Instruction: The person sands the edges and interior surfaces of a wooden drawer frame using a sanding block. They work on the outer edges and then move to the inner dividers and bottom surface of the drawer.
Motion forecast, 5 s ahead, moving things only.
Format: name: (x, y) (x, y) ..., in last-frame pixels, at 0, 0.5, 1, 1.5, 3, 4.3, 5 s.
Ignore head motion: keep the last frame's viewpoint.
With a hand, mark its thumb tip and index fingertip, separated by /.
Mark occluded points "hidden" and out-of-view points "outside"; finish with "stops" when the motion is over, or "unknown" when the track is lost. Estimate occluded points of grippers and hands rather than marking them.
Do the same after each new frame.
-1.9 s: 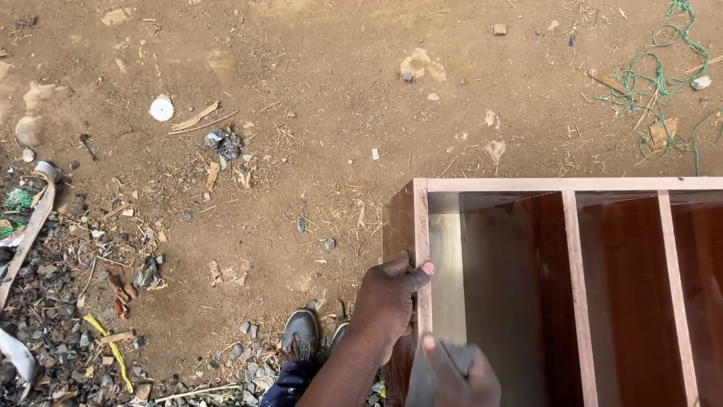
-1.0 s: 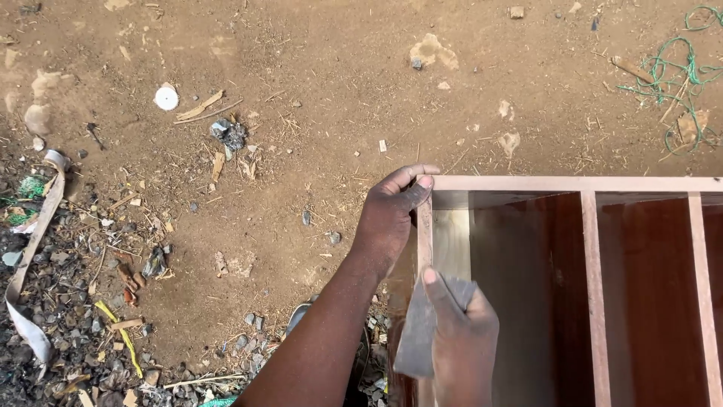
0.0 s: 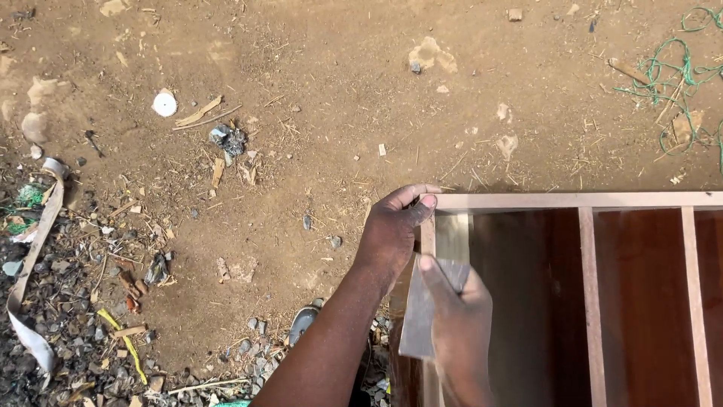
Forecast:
folded gray sandpaper: (427, 308) (439, 366) (420, 287) (426, 281) (433, 273) (424, 317) (434, 268)
left hand: (434, 201)/(443, 193) (437, 199)/(445, 191) (435, 198)/(443, 191) (431, 199)/(439, 190) (432, 256)/(402, 231) (436, 295)/(419, 288) (441, 243)/(443, 245)
right hand: (425, 269)/(431, 280) (412, 346)/(438, 358) (433, 262)/(443, 233) (451, 237)/(435, 260) (508, 351)/(484, 327) (442, 293)/(437, 288) (447, 251)/(443, 278)

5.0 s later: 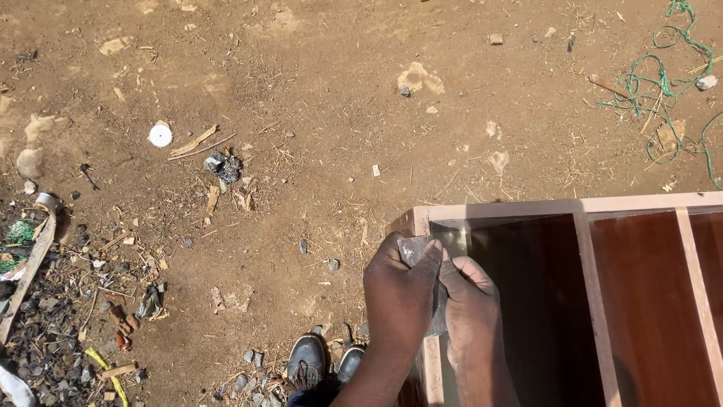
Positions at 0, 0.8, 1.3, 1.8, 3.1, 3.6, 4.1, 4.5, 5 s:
folded gray sandpaper: (427, 280) (416, 325) (415, 311) (419, 283) (437, 279) (445, 247) (441, 261) (528, 214) (512, 209)
left hand: (432, 254)/(434, 256) (392, 189)/(426, 199) (390, 186)/(426, 199) (434, 206)/(436, 197) (423, 193)/(440, 196) (422, 185)/(445, 195) (424, 181)/(448, 197) (426, 142)/(463, 198) (404, 149)/(444, 168)
right hand: (439, 262)/(437, 290) (377, 313)/(443, 285) (375, 299)/(450, 259) (412, 277)/(449, 268) (422, 243)/(432, 275) (426, 230)/(430, 252) (420, 237)/(438, 265) (508, 185)/(511, 213) (482, 229)/(491, 182)

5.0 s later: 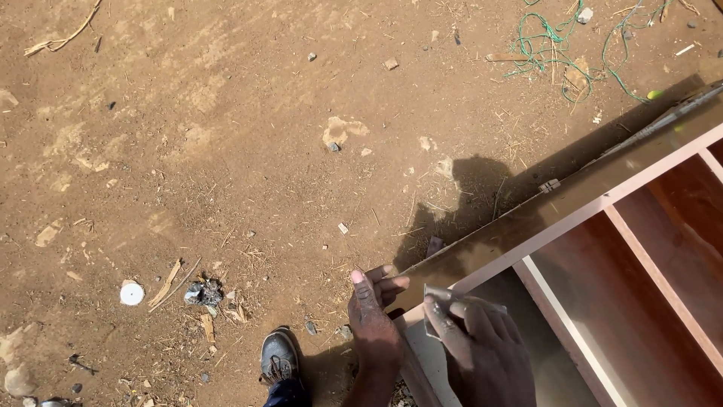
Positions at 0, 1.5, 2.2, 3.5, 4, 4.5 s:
folded gray sandpaper: (461, 314) (422, 331) (396, 345) (469, 333) (465, 313) (439, 298)
left hand: (351, 282)/(393, 271) (347, 269)/(419, 285) (338, 254)/(417, 291) (425, 273)/(438, 276) (453, 278)/(469, 242) (456, 191)/(473, 264)
right hand: (445, 341)/(434, 296) (430, 346)/(410, 325) (406, 346)/(391, 321) (472, 345)/(471, 315) (456, 313)/(467, 309) (431, 280)/(456, 311)

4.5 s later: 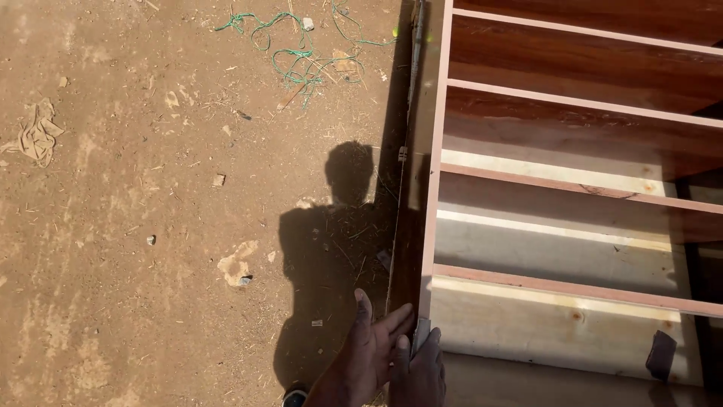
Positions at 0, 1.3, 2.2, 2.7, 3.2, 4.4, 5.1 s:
folded gray sandpaper: (420, 339) (415, 339) (417, 364) (419, 350) (421, 321) (446, 302) (480, 275)
left hand: (353, 292)/(413, 305) (352, 298)/(414, 319) (420, 367)/(402, 335) (422, 347)/(400, 322) (431, 319)/(402, 288) (503, 244)/(477, 270) (489, 234)/(497, 230)
right hand: (403, 338)/(438, 330) (398, 335)/(439, 333) (457, 292)/(458, 266) (455, 277)/(428, 268) (454, 269)/(454, 244) (442, 281)/(445, 316) (492, 253)/(502, 297)

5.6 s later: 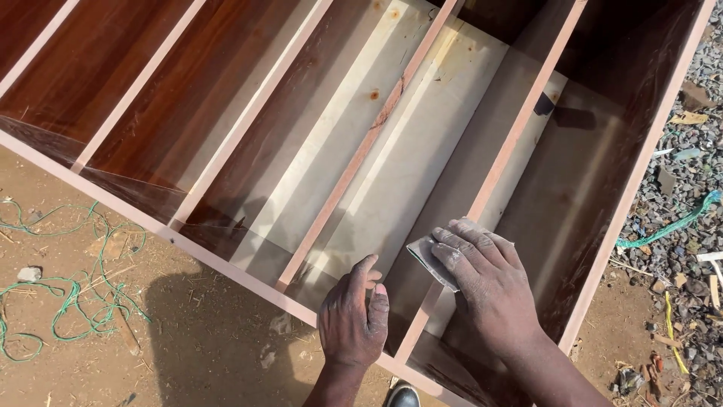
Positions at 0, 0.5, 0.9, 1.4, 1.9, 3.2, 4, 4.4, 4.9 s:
folded gray sandpaper: (446, 258) (426, 312) (468, 239) (448, 285) (413, 301) (425, 339) (411, 308) (455, 261) (452, 273)
left hand: (380, 286)/(374, 258) (386, 289)/(386, 276) (385, 289)/(384, 283) (382, 281)/(385, 284) (382, 285)/(383, 286) (397, 292)/(379, 309) (377, 291)/(385, 294) (380, 278)/(379, 288) (379, 283)/(377, 291)
right hand: (460, 270)/(433, 250) (397, 381)/(389, 352) (440, 286)/(425, 259) (489, 251)/(480, 252) (409, 276)/(447, 261) (404, 344)/(417, 348) (454, 271)/(439, 282) (443, 241)/(483, 225) (437, 258)/(479, 240)

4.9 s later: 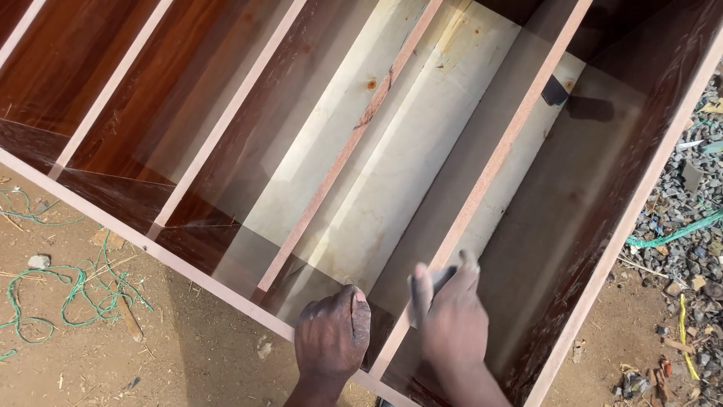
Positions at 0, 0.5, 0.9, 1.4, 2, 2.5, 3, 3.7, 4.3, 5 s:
folded gray sandpaper: (433, 288) (439, 305) (401, 357) (449, 304) (445, 277) (422, 333) (430, 324) (407, 329) (411, 333) (414, 300)
left hand: (356, 297)/(356, 303) (377, 296)/(361, 320) (376, 297)/(359, 322) (388, 309)/(365, 329) (376, 301)/(358, 326) (385, 304)/(358, 322) (369, 294)/(357, 323) (390, 302)/(357, 320) (397, 312)/(354, 328) (393, 310)/(355, 325)
right hand: (416, 273)/(464, 253) (412, 284)/(438, 292) (384, 365)/(422, 368) (427, 275)/(444, 291) (431, 245)/(444, 262) (394, 321)/(407, 315) (409, 303)/(414, 295) (383, 338)/(408, 332) (387, 333)/(407, 331) (393, 282)/(425, 300)

